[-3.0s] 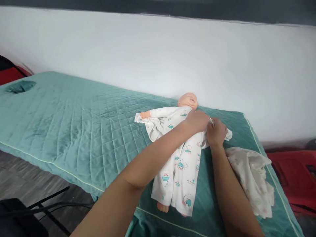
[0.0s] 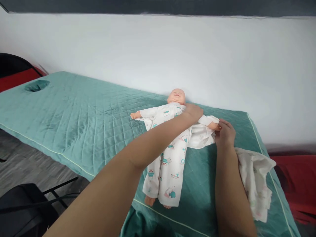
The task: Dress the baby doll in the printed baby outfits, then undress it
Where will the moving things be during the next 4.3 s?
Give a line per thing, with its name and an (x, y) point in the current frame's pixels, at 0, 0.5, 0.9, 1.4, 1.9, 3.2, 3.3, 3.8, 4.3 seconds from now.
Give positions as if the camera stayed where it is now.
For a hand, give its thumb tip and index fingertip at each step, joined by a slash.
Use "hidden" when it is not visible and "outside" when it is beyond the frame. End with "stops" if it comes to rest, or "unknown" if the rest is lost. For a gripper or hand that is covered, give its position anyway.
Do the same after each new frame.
baby doll: (171, 124) (171, 124) (171, 124) (173, 126) (177, 125) (177, 121) stops
white baby pants with teal print: (166, 161) (166, 161) (166, 161) (166, 161) (164, 145) (159, 152) (158, 153) (156, 160) (159, 168)
left hand: (195, 116)/(199, 113) (197, 121)/(200, 115) (192, 116)/(194, 111) (160, 111)/(162, 116) (166, 117)/(167, 111) (162, 118)/(169, 116) (163, 118)/(169, 117) (163, 122)/(167, 120) (164, 136)/(162, 133)
right hand: (218, 124)/(220, 121) (216, 122)/(219, 120) (213, 121)/(210, 117) (190, 121)/(192, 116) (195, 119)/(194, 119) (178, 124)/(182, 120) (179, 124)/(182, 124) (183, 124)/(189, 136) (187, 130)/(192, 142)

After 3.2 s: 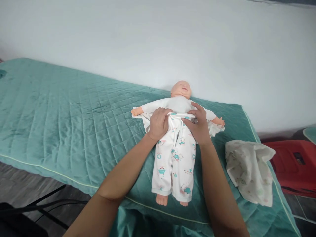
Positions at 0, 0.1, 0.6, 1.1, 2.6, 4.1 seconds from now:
left hand: (167, 114)/(172, 112) (167, 115)/(173, 113) (167, 119)/(169, 116) (168, 133)/(165, 130) (168, 147)/(164, 140) (173, 198)/(163, 160)
right hand: (183, 120)/(187, 116) (183, 120)/(188, 120) (190, 120)/(196, 132) (193, 126)/(199, 138) (190, 143)/(192, 145) (185, 163)/(186, 163)

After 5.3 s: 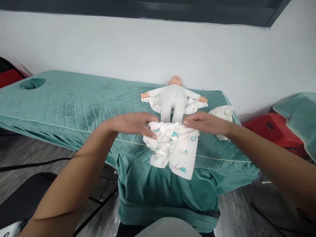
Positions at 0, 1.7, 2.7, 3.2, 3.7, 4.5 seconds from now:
baby doll: (174, 97) (174, 97) (177, 99) (140, 90) (118, 88) (120, 90)
white baby pants with teal print: (174, 146) (154, 96) (152, 122) (152, 122) (152, 122) (174, 115)
white baby shirt: (192, 105) (192, 105) (192, 105) (192, 105) (192, 105) (165, 107)
left hand: (159, 138)/(155, 133) (148, 69)/(148, 76) unknown
right hand: (182, 125)/(196, 130) (155, 107)/(149, 87) (172, 80)/(183, 79) (138, 73)/(149, 74) unknown

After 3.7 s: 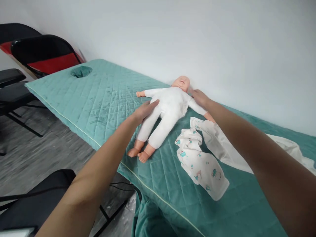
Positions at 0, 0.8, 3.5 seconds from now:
white baby pants with teal print: (201, 165) (290, 214) hidden
white baby shirt: (225, 144) (281, 190) hidden
left hand: (159, 100)/(157, 104) (254, 185)/(263, 182) unknown

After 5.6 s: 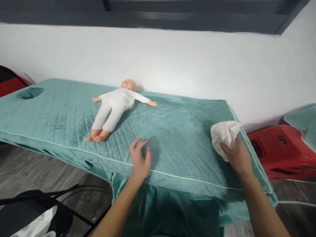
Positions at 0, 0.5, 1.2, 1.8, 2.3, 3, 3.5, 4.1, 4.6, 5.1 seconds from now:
cream baby shirt with faint print: (224, 136) (174, 117) (173, 122) (172, 126) (171, 128) (172, 128) (172, 127) (172, 127) (171, 126) (164, 118)
cream baby pants with faint print: hidden hidden hidden hidden (189, 125) (195, 128) (231, 146) (236, 147) (238, 149) (238, 149)
left hand: (148, 147)/(147, 142) (162, 118)/(164, 112) (161, 117)/(168, 116) (166, 122)/(172, 122) (157, 118)/(166, 117) (156, 119)/(165, 117) (157, 119)/(164, 117) (159, 119)/(164, 118) (160, 108)/(161, 111) (169, 106)/(171, 100)
right hand: (223, 142)/(232, 136) (182, 133)/(178, 130) (173, 124)/(175, 118) (172, 126)/(175, 116) (201, 119)/(199, 118) (200, 128)/(201, 118) (235, 142)/(235, 134) (222, 140)/(223, 135) (187, 119)/(186, 111) (171, 114)/(173, 111)

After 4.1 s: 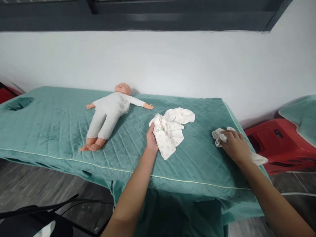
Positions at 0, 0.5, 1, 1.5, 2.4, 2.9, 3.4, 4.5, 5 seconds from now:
cream baby shirt with faint print: (169, 130) (168, 129) (159, 123) (184, 140) (177, 119) (172, 133) (172, 129) (173, 121) (174, 123)
left hand: (155, 123)/(161, 121) (156, 111)/(157, 115) (164, 110)/(165, 104) (175, 114)/(174, 108) (139, 108)/(142, 108) (160, 123)/(163, 120) (163, 118)/(159, 111) (165, 110)/(161, 105) (165, 111)/(160, 109)
right hand: (220, 139)/(221, 133) (184, 121)/(182, 113) (166, 118)/(168, 115) (182, 109)/(189, 112) (219, 104)/(213, 102) (181, 122)/(179, 117) (174, 119)/(180, 111) (176, 112)/(181, 106) (175, 112)/(181, 107)

